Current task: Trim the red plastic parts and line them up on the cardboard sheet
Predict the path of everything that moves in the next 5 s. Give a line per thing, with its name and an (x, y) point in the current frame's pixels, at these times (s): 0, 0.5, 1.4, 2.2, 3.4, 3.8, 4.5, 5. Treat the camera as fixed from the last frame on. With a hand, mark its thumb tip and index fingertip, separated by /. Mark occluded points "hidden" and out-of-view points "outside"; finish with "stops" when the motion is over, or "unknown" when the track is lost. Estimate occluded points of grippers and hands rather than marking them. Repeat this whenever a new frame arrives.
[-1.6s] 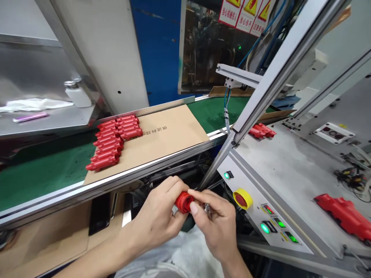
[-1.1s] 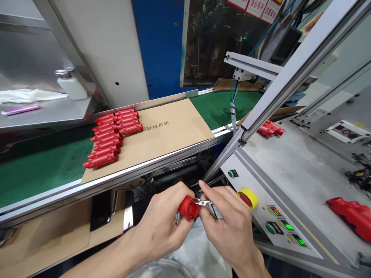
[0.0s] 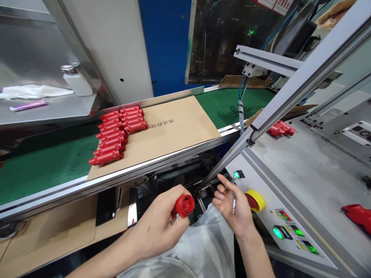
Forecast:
red plastic part: (183, 205) (184, 199) (187, 215) (186, 220) (195, 226) (196, 230) (194, 224) (197, 228)
small metal cutting nippers: (234, 205) (226, 208) (211, 215) (208, 216) (222, 224) (221, 224) (242, 218) (221, 222)
left hand: (181, 217)/(186, 214) (189, 204)/(179, 197) (195, 212)/(187, 221) (195, 217)/(184, 226) (204, 223)/(195, 230) (208, 224)/(198, 235) (203, 220)/(195, 228) (210, 224)/(198, 233)
right hand: (222, 185)/(214, 179) (215, 209)/(214, 203) (213, 215)/(212, 194) (212, 214)/(208, 197) (224, 224)/(222, 202) (228, 222)/(223, 204) (229, 217)/(229, 200) (226, 218)/(221, 202)

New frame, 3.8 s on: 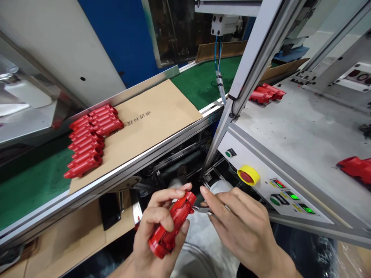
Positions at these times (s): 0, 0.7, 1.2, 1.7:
red plastic part: (172, 224) (172, 217) (173, 221) (173, 213)
small metal cutting nippers: (204, 210) (225, 199) (205, 207) (210, 204)
left hand: (187, 214)/(174, 229) (183, 210)/(171, 222) (188, 213)/(174, 227) (184, 209)/(173, 215)
right hand: (214, 205)/(203, 189) (213, 200)/(209, 183) (213, 201)/(202, 187) (209, 203)/(202, 190)

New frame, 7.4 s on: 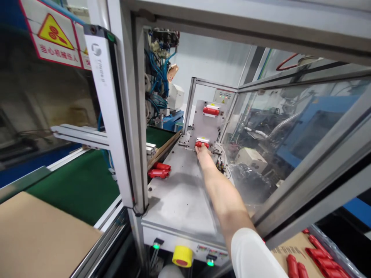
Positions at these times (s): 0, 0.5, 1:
red plastic part: (202, 144) (202, 144) (214, 147)
right hand: (202, 141)/(202, 143) (202, 141)/(200, 143) (184, 176)/(173, 178)

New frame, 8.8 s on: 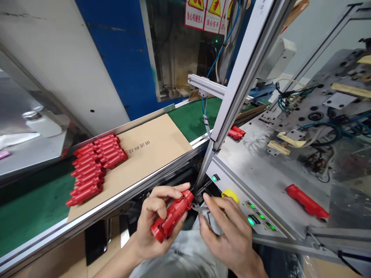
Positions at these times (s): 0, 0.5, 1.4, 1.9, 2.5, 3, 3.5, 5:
red plastic part: (172, 215) (170, 223) (169, 224) (171, 230) (170, 227) (171, 227) (163, 209) (178, 220)
small metal cutting nippers: (201, 210) (200, 214) (202, 215) (204, 216) (202, 214) (201, 213) (225, 198) (192, 214)
left hand: (180, 212)/(165, 217) (180, 217)/(162, 232) (177, 219)/(162, 226) (181, 221)/(164, 238) (179, 219)/(163, 235) (177, 224)/(166, 239) (171, 208)/(160, 206) (182, 221)/(187, 217)
right hand: (207, 212)/(205, 196) (207, 213)/(201, 198) (209, 215)/(202, 200) (211, 218)/(205, 203) (207, 216)/(201, 201) (206, 216)/(200, 199) (223, 201)/(215, 189) (201, 218)/(196, 199)

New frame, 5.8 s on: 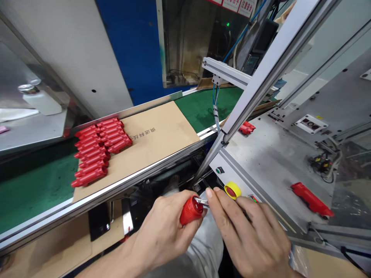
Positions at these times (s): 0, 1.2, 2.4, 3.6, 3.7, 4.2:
red plastic part: (190, 210) (192, 211) (193, 217) (194, 219) (193, 218) (196, 230)
small metal cutting nippers: (204, 203) (208, 199) (210, 208) (230, 194) (243, 180) (218, 224)
left hand: (196, 213)/(199, 213) (198, 214)/(193, 218) (198, 220)/(197, 223) (210, 223)/(199, 226) (210, 222)/(201, 224) (213, 230)/(196, 235)
right hand: (225, 215)/(212, 192) (217, 204)/(210, 189) (218, 214)/(208, 195) (231, 198)/(216, 192) (241, 189)/(227, 182) (223, 217)/(215, 207)

